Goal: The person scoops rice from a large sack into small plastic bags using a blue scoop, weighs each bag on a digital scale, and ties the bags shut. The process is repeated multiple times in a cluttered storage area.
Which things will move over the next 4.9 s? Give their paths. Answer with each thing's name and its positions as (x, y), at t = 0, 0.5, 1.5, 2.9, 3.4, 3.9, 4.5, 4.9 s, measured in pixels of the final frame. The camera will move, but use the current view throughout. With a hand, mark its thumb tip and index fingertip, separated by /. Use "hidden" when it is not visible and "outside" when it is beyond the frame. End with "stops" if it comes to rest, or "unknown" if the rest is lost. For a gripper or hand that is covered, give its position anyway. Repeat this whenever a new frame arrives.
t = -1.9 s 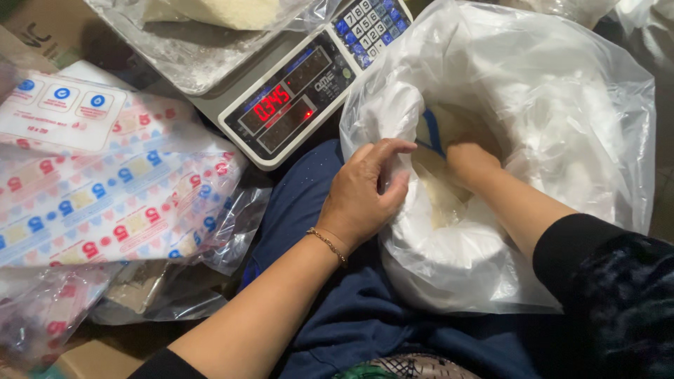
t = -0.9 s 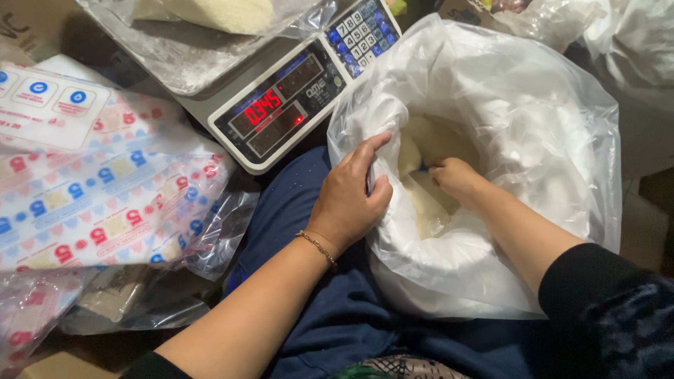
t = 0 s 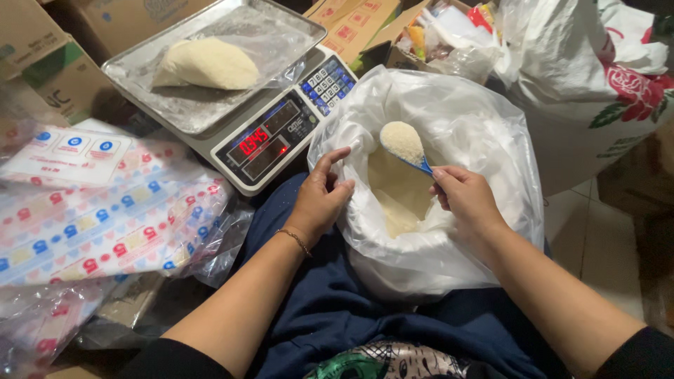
blue plastic scoop: (413, 154) (408, 137) (275, 63) (415, 144) (387, 171) (382, 189) (415, 162) (388, 121)
right hand: (436, 172)/(427, 175) (434, 150)/(427, 160) (298, 55)/(292, 68) (443, 167)/(433, 163) (401, 188)/(396, 178) (389, 189)/(377, 189) (438, 192)/(429, 182) (424, 149)/(409, 139)

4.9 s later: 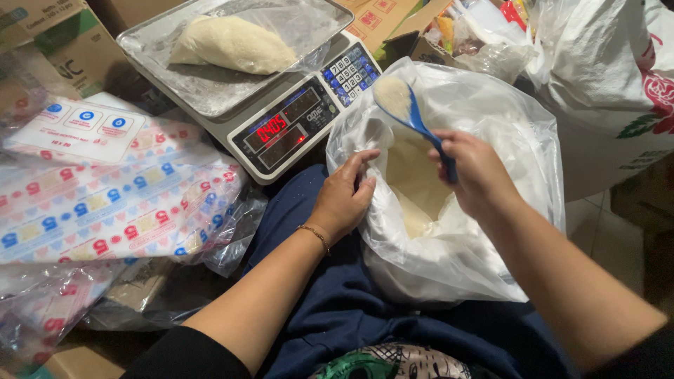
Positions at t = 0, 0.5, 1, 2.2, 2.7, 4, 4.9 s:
blue plastic scoop: (411, 116) (316, 44) (305, 23) (411, 173) (400, 170) (303, 33) (376, 54)
right hand: (445, 148)/(430, 137) (357, 54)/(338, 51) (348, 37)/(330, 21) (429, 193)/(423, 181) (415, 183)/(404, 173) (339, 35)/(328, 34) (410, 81)/(404, 74)

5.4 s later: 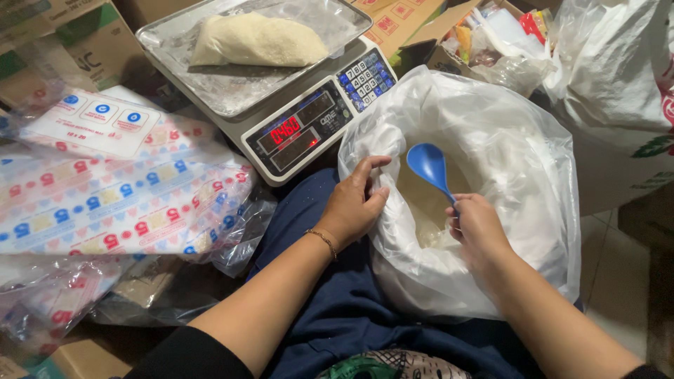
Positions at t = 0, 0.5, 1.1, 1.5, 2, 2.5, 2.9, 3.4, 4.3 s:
blue plastic scoop: (434, 174) (409, 187) (423, 179) (431, 158) (383, 56) (332, 25) (359, 34) (406, 103) (413, 177)
right hand: (457, 206)/(453, 198) (431, 199)/(424, 192) (447, 206)/(439, 196) (462, 196)/(451, 184) (424, 80)/(417, 73) (370, 45)/(361, 36) (390, 54)/(384, 48) (446, 130)/(443, 130) (436, 190)/(431, 187)

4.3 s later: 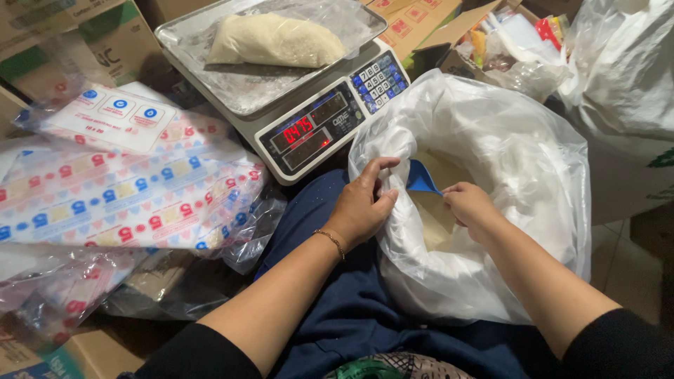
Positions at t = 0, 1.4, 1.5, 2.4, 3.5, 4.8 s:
blue plastic scoop: (422, 181) (448, 146) (440, 127) (365, 31) (428, 184) (438, 123)
right hand: (445, 195)/(440, 192) (486, 181)/(474, 175) (479, 158)/(467, 151) (394, 51)/(385, 45) (458, 193)/(452, 189) (473, 157)/(460, 145)

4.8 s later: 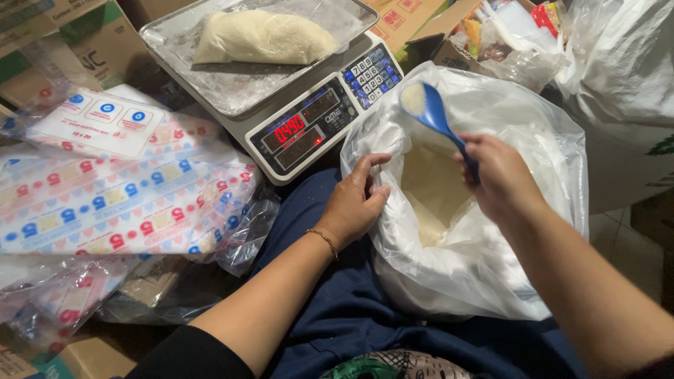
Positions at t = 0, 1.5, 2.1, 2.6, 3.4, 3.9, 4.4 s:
blue plastic scoop: (433, 116) (436, 167) (417, 178) (427, 174) (403, 58) (395, 46) (443, 170)
right hand: (469, 150)/(455, 138) (459, 199)/(454, 191) (438, 189)/(437, 186) (451, 199)/(442, 191) (448, 83)/(436, 80) (449, 72)/(435, 65) (488, 184)/(476, 180)

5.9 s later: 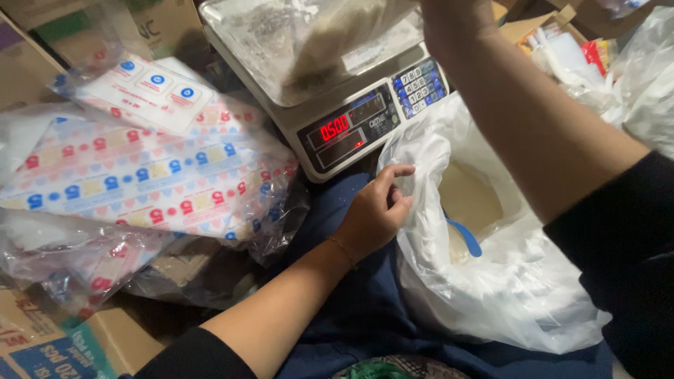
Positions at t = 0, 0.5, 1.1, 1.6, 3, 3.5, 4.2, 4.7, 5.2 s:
small clear plastic bag of rice: (361, 58) (425, 83) (416, 214) (420, 226) (408, 213) (408, 211) (391, 214) (392, 215) (401, 231)
left hand: (407, 202)/(410, 172) (363, 168)/(366, 148) (421, 143)/(417, 154) (407, 122)/(412, 115) (437, 127)/(430, 137) (425, 192)/(430, 111) (431, 187)/(433, 193) (441, 185)/(422, 190) (464, 147)/(449, 165)

